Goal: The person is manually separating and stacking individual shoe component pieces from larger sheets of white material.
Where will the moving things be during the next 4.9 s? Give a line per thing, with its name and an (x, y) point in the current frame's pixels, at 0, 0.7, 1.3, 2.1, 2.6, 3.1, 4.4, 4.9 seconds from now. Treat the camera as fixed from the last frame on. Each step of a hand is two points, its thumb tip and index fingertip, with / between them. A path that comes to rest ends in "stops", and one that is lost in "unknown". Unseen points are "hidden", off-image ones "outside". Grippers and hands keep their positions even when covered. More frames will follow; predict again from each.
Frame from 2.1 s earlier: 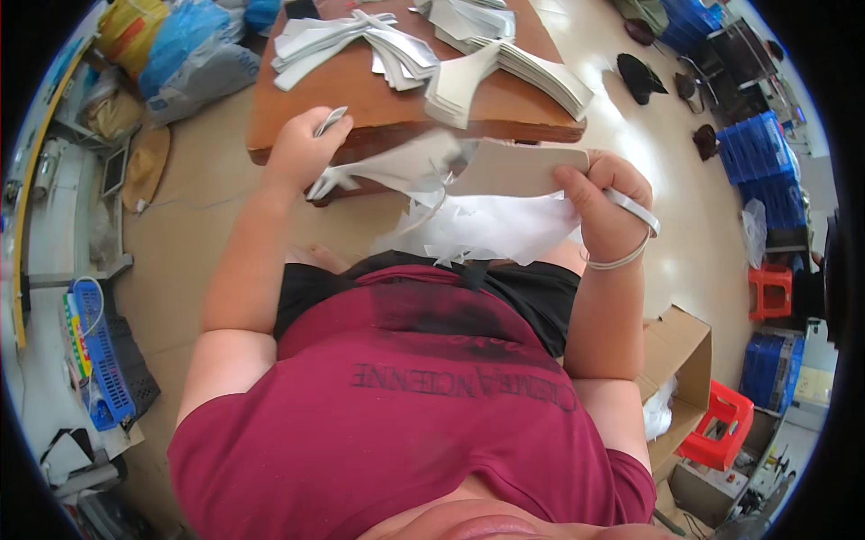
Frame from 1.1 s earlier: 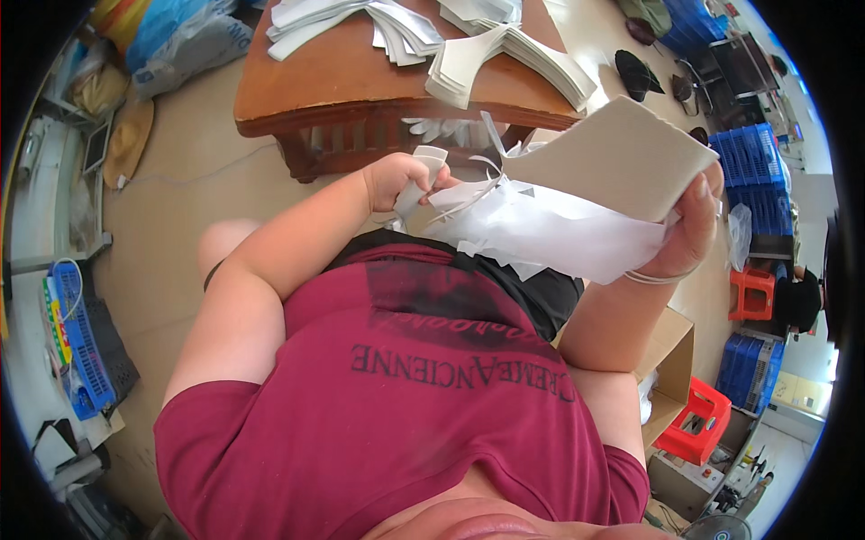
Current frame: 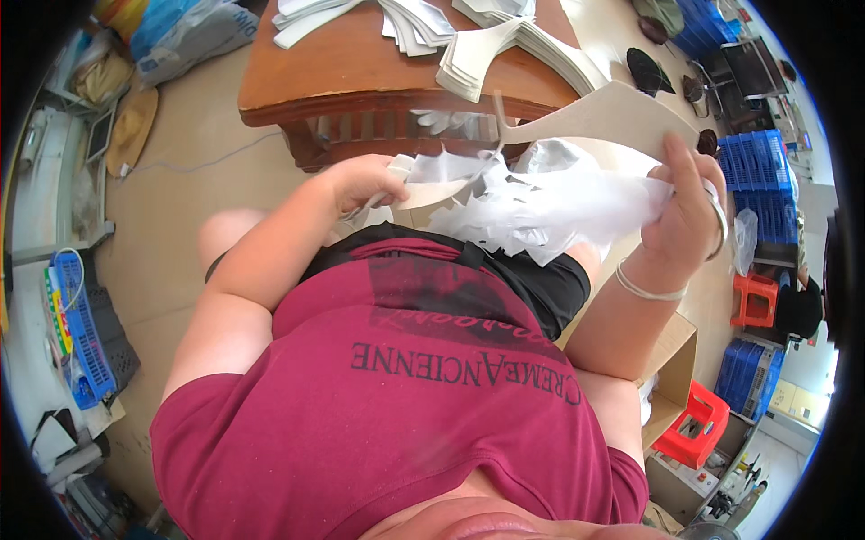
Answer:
cream Y-shaped shoe piece: (547, 131) (508, 121) (529, 29) (528, 29) stops
cream Y-shaped shoe piece: hidden (316, 98) (411, 60) (425, 74) (450, 140) (448, 172) (457, 210) (448, 171)
bunch of thin white backing paper: (547, 209) (551, 198) (537, 158) (539, 158) (458, 188) (456, 212) (463, 224) (462, 209)
left hand: (408, 191)/(417, 182) (344, 99)/(355, 84) (444, 45)/(438, 34) (454, 66)/(455, 58) (454, 134)/(473, 125) (454, 173)/(466, 171) (437, 200)/(466, 197) (460, 175)/(468, 168)
right hand: (678, 146)/(673, 166) (629, 154)/(635, 177) (604, 68)/(607, 83) (599, 84)/(604, 101) (484, 207)/(479, 200) (480, 186)/(484, 175) (488, 187)/(500, 140) (481, 184)/(489, 170)

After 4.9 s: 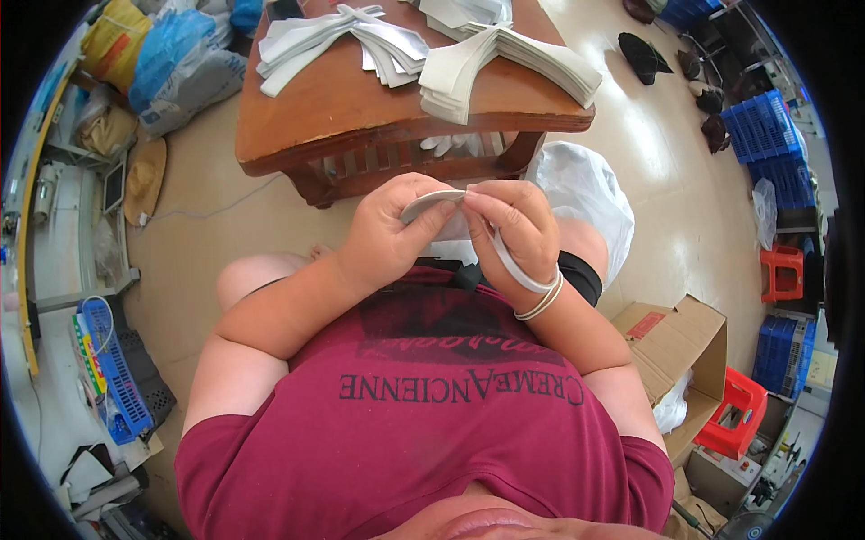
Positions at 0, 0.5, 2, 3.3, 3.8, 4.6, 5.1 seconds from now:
cream Y-shaped shoe piece: (435, 205) (436, 180) (386, 218) (538, 143) (518, 134) (501, 30) (503, 33)
cream Y-shaped shoe piece: hidden hidden hidden (422, 239) (371, 177) (403, 55) (403, 78)
bunch of thin white backing paper: (453, 243) (450, 232) (444, 258) (560, 234) (561, 210) (529, 179) (538, 173)
left hand: (448, 208)/(456, 198) (444, 181)/(457, 170) (392, 217)/(383, 199) (452, 206)/(465, 219) (394, 177)/(404, 157) (433, 47)/(425, 39) (428, 65)/(410, 52)
right hand: (470, 213)/(474, 200) (473, 207)/(465, 190) (439, 261)/(482, 252) (691, 176)/(713, 223) (657, 155)/(660, 181) (591, 77)/(590, 86) (593, 82)/(603, 100)

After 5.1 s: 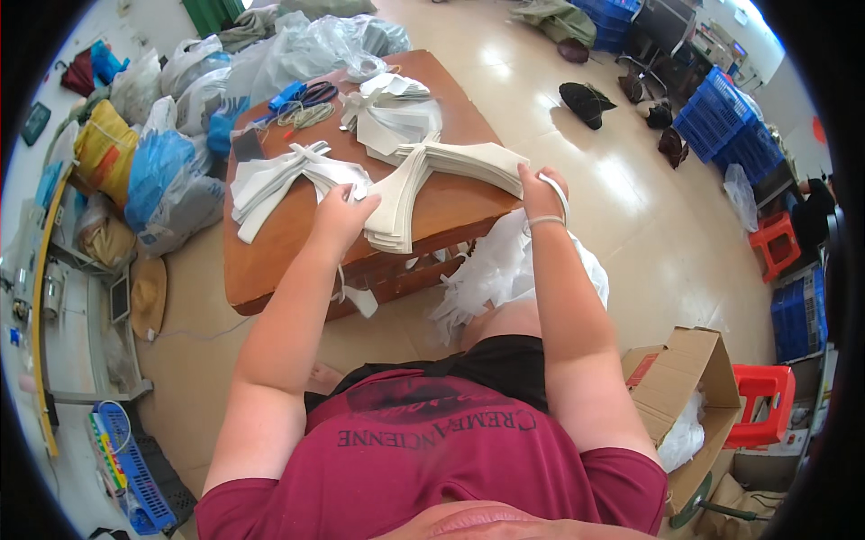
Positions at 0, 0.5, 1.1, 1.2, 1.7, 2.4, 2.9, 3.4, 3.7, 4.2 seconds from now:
cream Y-shaped shoe piece: (351, 216) (397, 345) (398, 356) (395, 356) (403, 368) (396, 354) (394, 349) (295, 328) (204, 370) (216, 360)
bunch of thin white backing paper: (489, 273) (431, 322) (397, 386) (399, 386) (397, 384) (396, 385) (394, 380) (389, 372) (416, 347) (402, 361)
left hand: (369, 201)/(353, 188) (393, 335)/(405, 320) (389, 356)/(399, 341) (392, 362)/(399, 345) (387, 374)/(401, 364) (388, 361)/(394, 350) (384, 351)/(390, 341) (242, 286)/(245, 278) (78, 364)/(94, 367) (188, 357)/(186, 337)
right hand: (521, 167)/(535, 181) (420, 373)/(405, 374) (414, 371)/(396, 367) (411, 361)/(397, 360) (418, 366)/(401, 329) (413, 360)/(398, 356) (414, 364)/(401, 355) (413, 397)/(413, 391) (464, 333)/(464, 329) (411, 370)/(437, 359)

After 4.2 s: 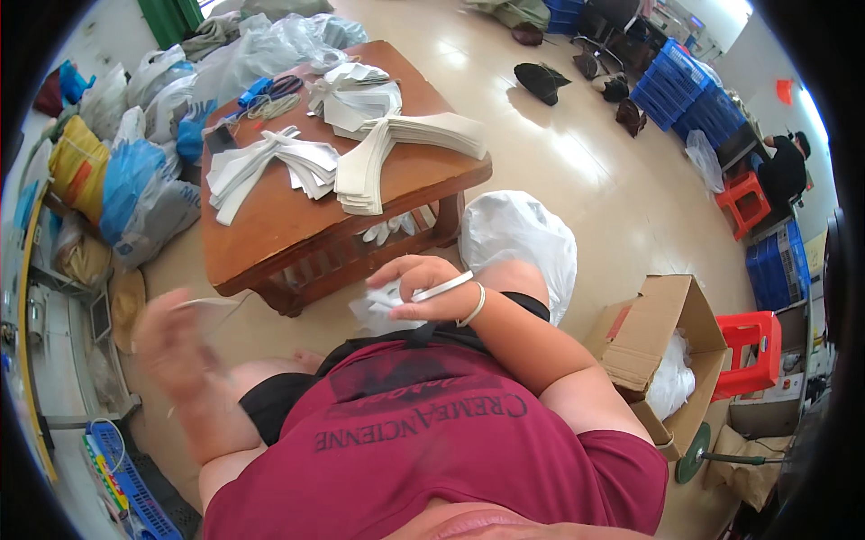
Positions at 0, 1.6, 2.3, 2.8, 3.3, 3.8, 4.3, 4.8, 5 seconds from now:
cream Y-shaped shoe piece: (203, 313) (367, 171) (386, 130) (387, 128) (387, 132) (393, 134) (381, 128) stops
bunch of thin white backing paper: (383, 310) (450, 252) (456, 211) (459, 206) (453, 214) (456, 219) (430, 224) (445, 259) (450, 255)
left hand: (176, 311)/(174, 292) (333, 205)/(351, 180) (379, 153)/(378, 132) (376, 167)/(361, 131) (383, 179)/(364, 144) (382, 176)/(368, 149) (384, 159)/(358, 134) (295, 330)/(295, 319) (270, 372)/(271, 352)
right hand: (392, 318)/(416, 306) (489, 160)/(499, 173) (471, 120)/(484, 131) (467, 134)/(486, 136) (460, 144)/(468, 136) (463, 153)/(471, 145) (458, 198)/(472, 192) (499, 270)/(504, 269) (501, 274)/(505, 271)

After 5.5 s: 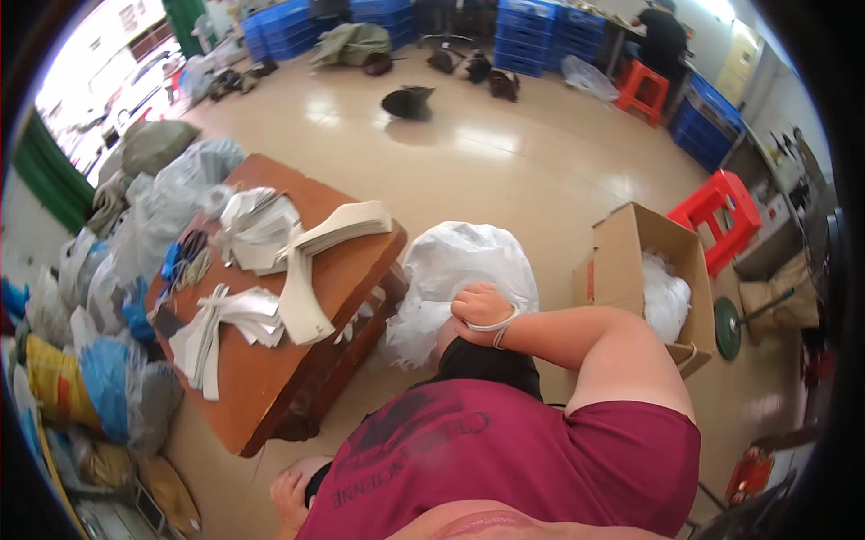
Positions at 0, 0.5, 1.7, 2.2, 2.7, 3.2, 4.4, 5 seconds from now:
bunch of thin white backing paper: (419, 328) (413, 328) (389, 349) (391, 351) (384, 350) (375, 347) stops
left hand: (316, 498)/(307, 482) (309, 487)/(301, 471) (328, 501)/(316, 482) (325, 496)/(313, 480) (327, 491)/(317, 473) (217, 344)/(213, 334) (211, 319)/(208, 314) (208, 315)/(208, 317)
right hand: (460, 318)/(465, 313) (453, 322)/(453, 313) (443, 321)/(442, 314) (446, 314)/(445, 310) (432, 322)/(430, 319) (414, 332)/(414, 326) stops

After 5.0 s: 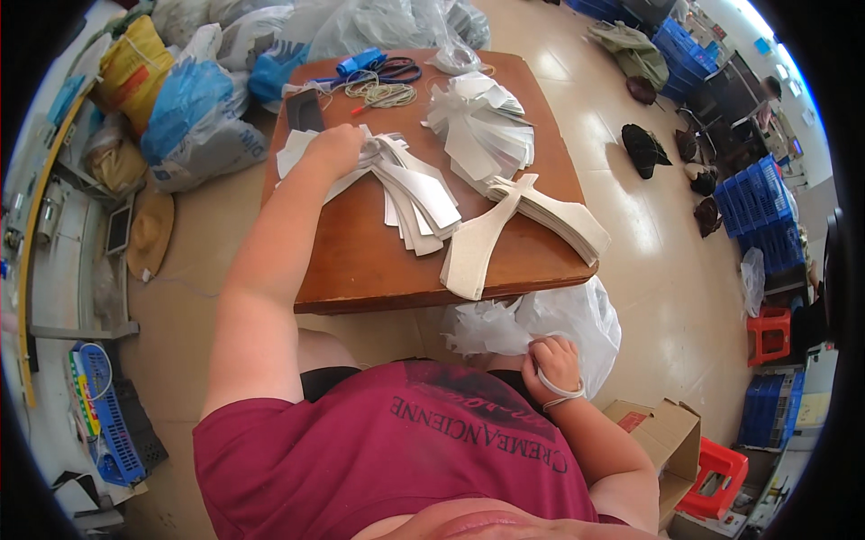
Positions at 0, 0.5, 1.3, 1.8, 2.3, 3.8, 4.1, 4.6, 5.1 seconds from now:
small bunch of white paper-backed shoe pieces: (374, 150) (376, 146) (387, 138) (415, 88) (354, 150) (327, 218) (335, 226) stops
left hand: (359, 144)/(355, 144) (365, 162)/(362, 152) (379, 146)/(371, 135) (401, 97)/(396, 81) (339, 149)/(333, 135) (305, 233)/(306, 215) (325, 243)/(324, 220) (364, 262)/(387, 251) (384, 287)/(384, 254)

